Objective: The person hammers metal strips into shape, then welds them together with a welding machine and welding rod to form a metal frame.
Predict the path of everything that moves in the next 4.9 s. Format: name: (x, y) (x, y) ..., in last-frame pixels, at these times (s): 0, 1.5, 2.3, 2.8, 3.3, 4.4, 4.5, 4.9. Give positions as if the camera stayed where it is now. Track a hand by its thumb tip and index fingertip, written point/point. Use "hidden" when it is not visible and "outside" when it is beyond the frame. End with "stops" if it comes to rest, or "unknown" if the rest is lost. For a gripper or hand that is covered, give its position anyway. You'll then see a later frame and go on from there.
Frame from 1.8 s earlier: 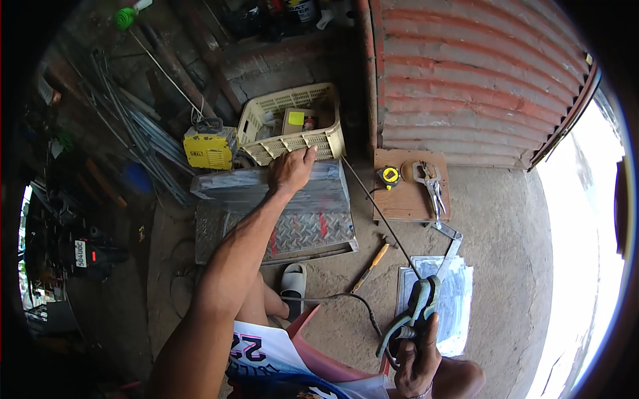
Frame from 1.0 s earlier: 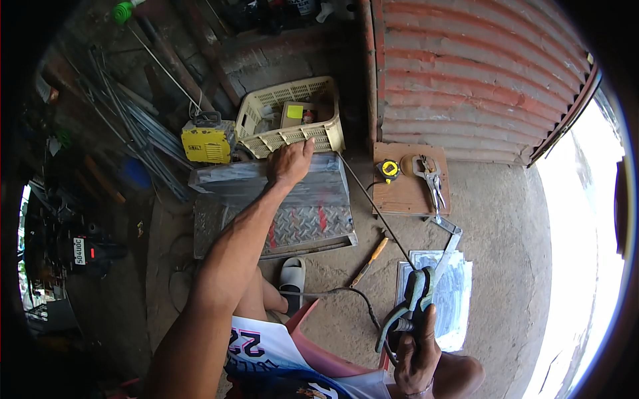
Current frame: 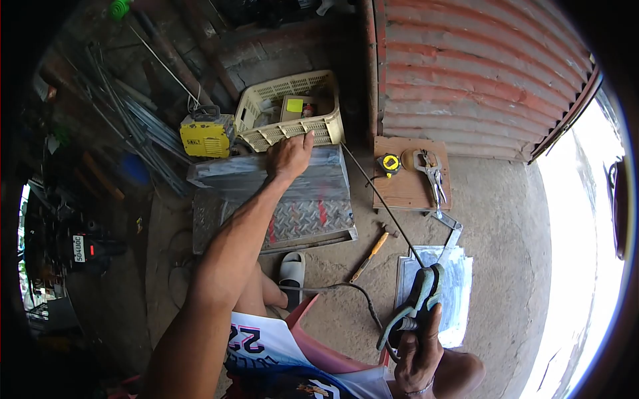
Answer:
green electrode holder with welding rod: (423, 295) (432, 292) (413, 299) (414, 296) (413, 297) (420, 298) (426, 298) (473, 281)
right hand: (409, 337)/(433, 304) (423, 326)/(447, 296) (399, 336)/(425, 306) (401, 334)/(425, 304) (402, 331)/(426, 302) (402, 335)/(430, 306) (408, 337)/(440, 307) (445, 331)/(489, 304)

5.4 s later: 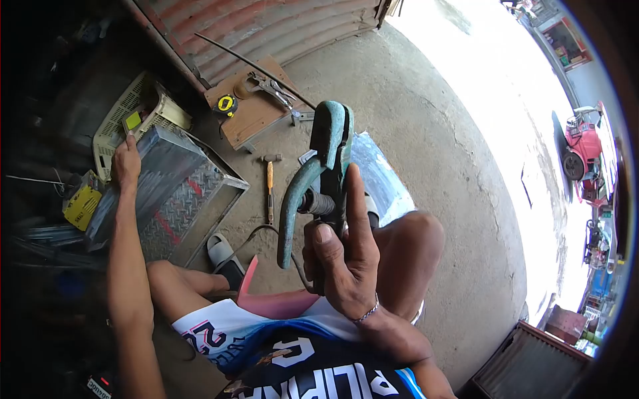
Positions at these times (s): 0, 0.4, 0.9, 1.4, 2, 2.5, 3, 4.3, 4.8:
green electrode holder with welding rod: (329, 168) (358, 163) (317, 119) (310, 124) (216, 123) (241, 205) (246, 198) (260, 211) (297, 227)
right hand: (324, 236)/(358, 177) (343, 228)/(380, 170) (299, 173)/(332, 132) (293, 173)/(301, 137) (227, 167)/(226, 129) (244, 249)/(257, 205) (260, 250)/(277, 201) (273, 261)/(295, 208) (298, 268)/(310, 225)

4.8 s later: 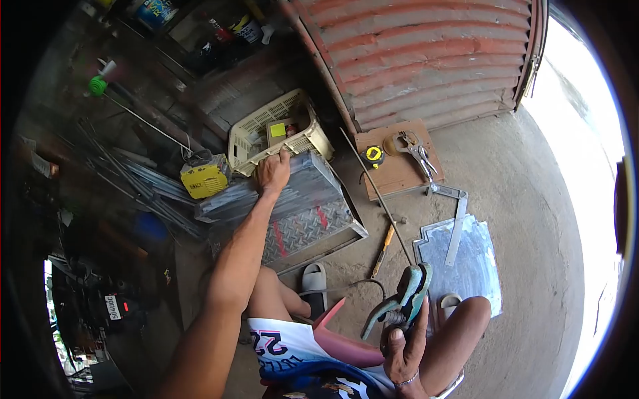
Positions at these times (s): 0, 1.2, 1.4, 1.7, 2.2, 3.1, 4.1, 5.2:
green electrode holder with welding rod: (409, 297) (393, 300) (392, 297) (390, 295) (388, 292) (392, 295) (387, 291) (386, 291)
right hand: (394, 331)/(419, 300) (383, 336)/(407, 304) (382, 335)/(404, 305) (381, 332)/(402, 302) stops

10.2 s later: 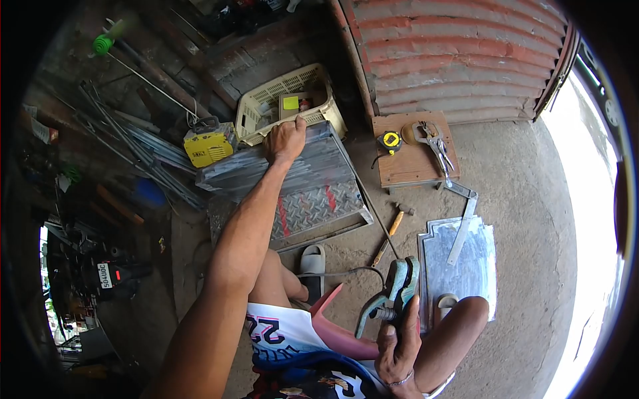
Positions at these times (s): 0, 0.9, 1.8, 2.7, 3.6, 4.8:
green electrode holder with welding rod: (401, 288) (402, 286) (415, 280) (382, 269) (377, 268) (448, 269)
right hand: (391, 329)/(420, 298) (390, 326)/(419, 297) (399, 315)/(424, 287) (384, 305)/(396, 273) (384, 312)/(393, 276) (434, 305)/(458, 279)

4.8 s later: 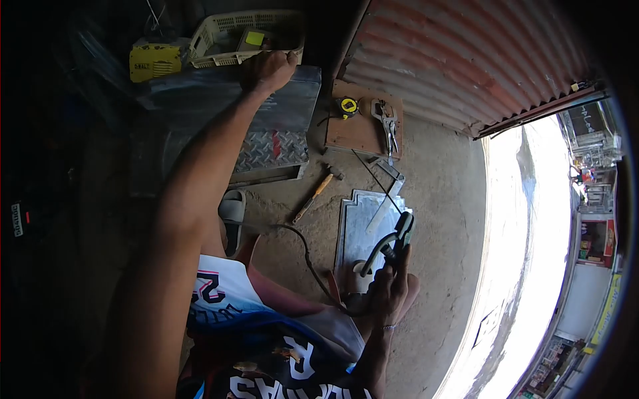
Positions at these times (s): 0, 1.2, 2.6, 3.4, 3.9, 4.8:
green electrode holder with welding rod: (400, 237) (339, 225) (342, 227) (375, 239) (372, 250) (369, 246)
right hand: (386, 268)/(407, 248) (335, 267)/(353, 237) (335, 263)/(355, 236) (358, 272)/(388, 251) (360, 287)/(388, 262) (354, 283)/(384, 258)

